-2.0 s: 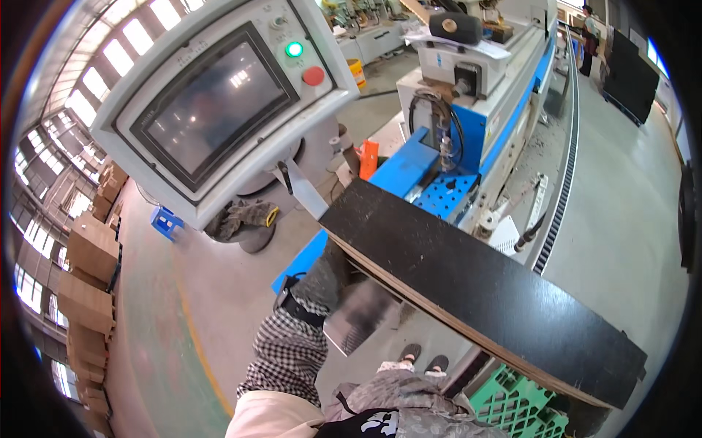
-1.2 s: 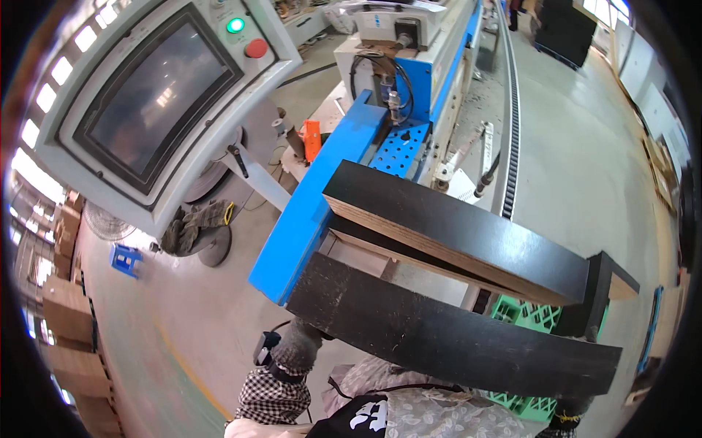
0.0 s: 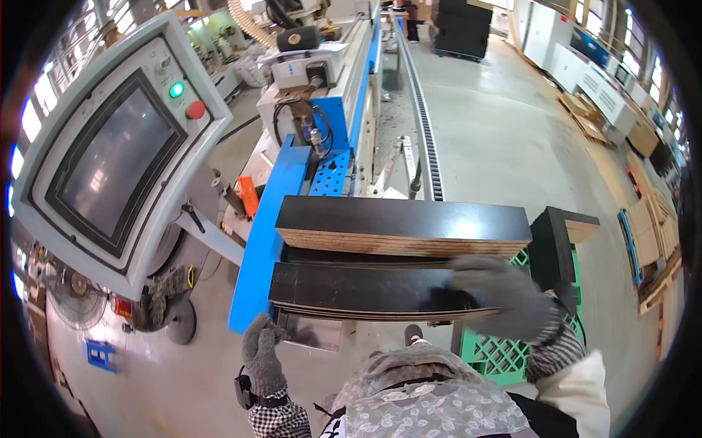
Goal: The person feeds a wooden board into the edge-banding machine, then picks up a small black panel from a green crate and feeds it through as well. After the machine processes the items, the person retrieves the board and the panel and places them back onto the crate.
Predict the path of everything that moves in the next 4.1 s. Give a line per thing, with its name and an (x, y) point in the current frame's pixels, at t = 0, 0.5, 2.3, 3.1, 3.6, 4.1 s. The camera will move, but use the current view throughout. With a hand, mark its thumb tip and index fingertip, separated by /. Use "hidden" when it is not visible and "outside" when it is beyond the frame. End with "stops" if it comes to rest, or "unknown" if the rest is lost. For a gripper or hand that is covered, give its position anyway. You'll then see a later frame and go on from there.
stack of black boards: (378, 290) (375, 310) stops
long black board: (404, 218) (386, 214) (373, 132) (373, 132) hidden hidden
long black board: hidden hidden (343, 279) (407, 207) (390, 210) (393, 210)
left hand: (271, 330)/(268, 316) (276, 312)/(251, 294) (277, 323)/(261, 297) (280, 324)/(259, 306) stops
right hand: (469, 315)/(462, 269) (453, 262)/(423, 207) (423, 314)/(392, 286) (454, 222)/(428, 206) (399, 219)/(393, 214) (402, 226)/(402, 214)

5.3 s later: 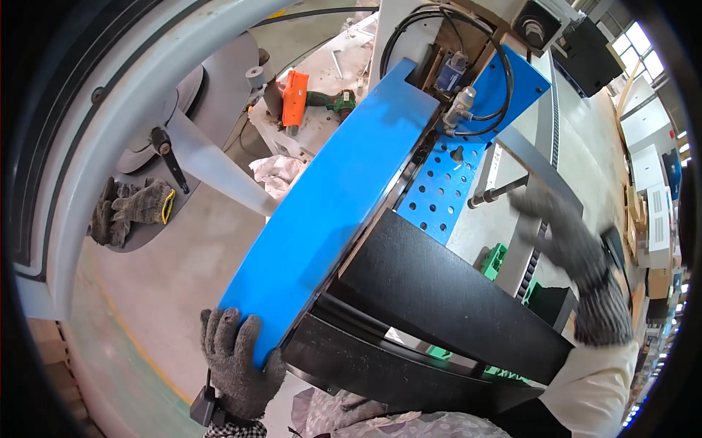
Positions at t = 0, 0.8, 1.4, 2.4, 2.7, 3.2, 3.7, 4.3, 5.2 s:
long black board: (450, 296) (526, 222) (502, 223) (481, 211) (504, 173) (550, 133) (550, 133) hidden hidden
long black board: hidden hidden hidden hidden (437, 301) (452, 297) (472, 238) (476, 219) (545, 156)
long black board: hidden hidden hidden hidden hidden hidden (436, 288) (436, 288) (419, 299)
left hand: (271, 348)/(251, 321) (268, 346)/(243, 320) (275, 354)/(239, 323) (277, 357)/(251, 326) (270, 350)/(249, 321) (274, 346)/(239, 318) (261, 352)/(236, 326) stops
right hand: (518, 248)/(515, 194) (530, 267)/(534, 230) (513, 271)/(508, 239) (484, 251)/(478, 219) (510, 200)/(507, 170) (510, 355)/(509, 293) (495, 283)/(484, 244) (483, 257)/(470, 222) (472, 376)/(485, 295)

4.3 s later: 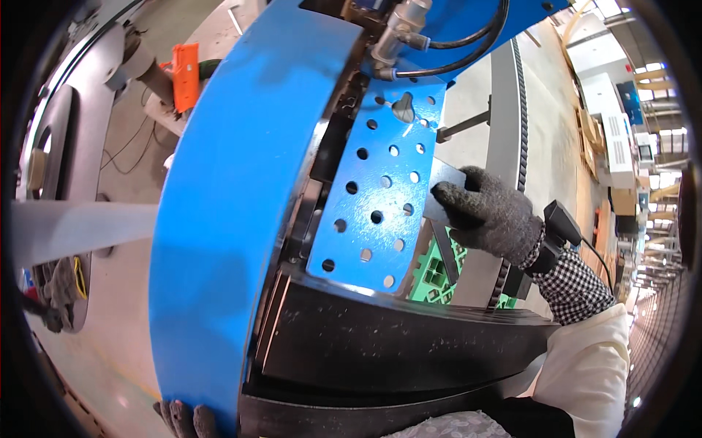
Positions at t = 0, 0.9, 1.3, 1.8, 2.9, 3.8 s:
long black board: (446, 192) (545, 103) (545, 103) (545, 103) (545, 103) hidden
long black board: (406, 345) (389, 337) (497, 196) (456, 203) (575, 130) hidden
narrow black panel: (445, 252) (445, 252) (445, 252) (445, 252) (445, 252) (431, 254)
left hand: (245, 417)/(199, 406) (241, 413)/(198, 397) (240, 415)/(202, 398) (250, 417)/(211, 400) (352, 413)/(361, 410) (356, 356)/(350, 360)
right hand: (458, 230)/(436, 191) (470, 385)/(474, 298) (536, 261)/(539, 192) (463, 235)/(436, 175) (573, 345)/(577, 331) (438, 282)/(446, 273)

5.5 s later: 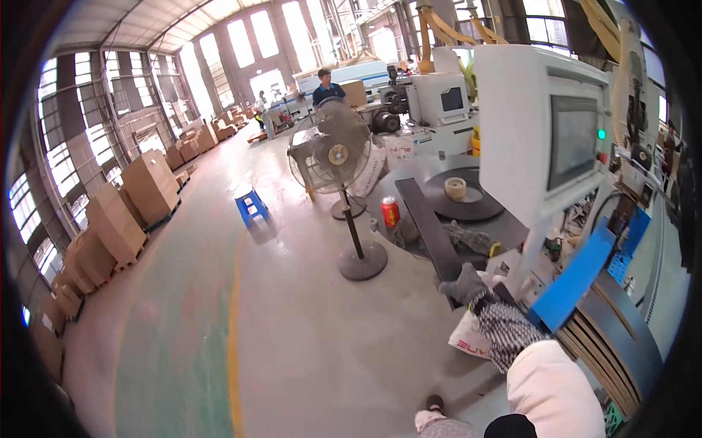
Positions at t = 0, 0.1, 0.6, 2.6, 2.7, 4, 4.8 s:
narrow black panel: (429, 228) (422, 214) stops
left hand: outside (337, 427)/(338, 424) (336, 399)/(338, 398) (535, 326)/(532, 302) (535, 327)/(533, 302) (535, 323)/(530, 302) (543, 322)/(537, 302)
right hand: (438, 301)/(459, 284) (429, 254)/(452, 238) (429, 328)/(432, 314) (613, 343)/(614, 319) (611, 343)/(611, 319) (608, 339)/(610, 314) (609, 339)/(613, 312)

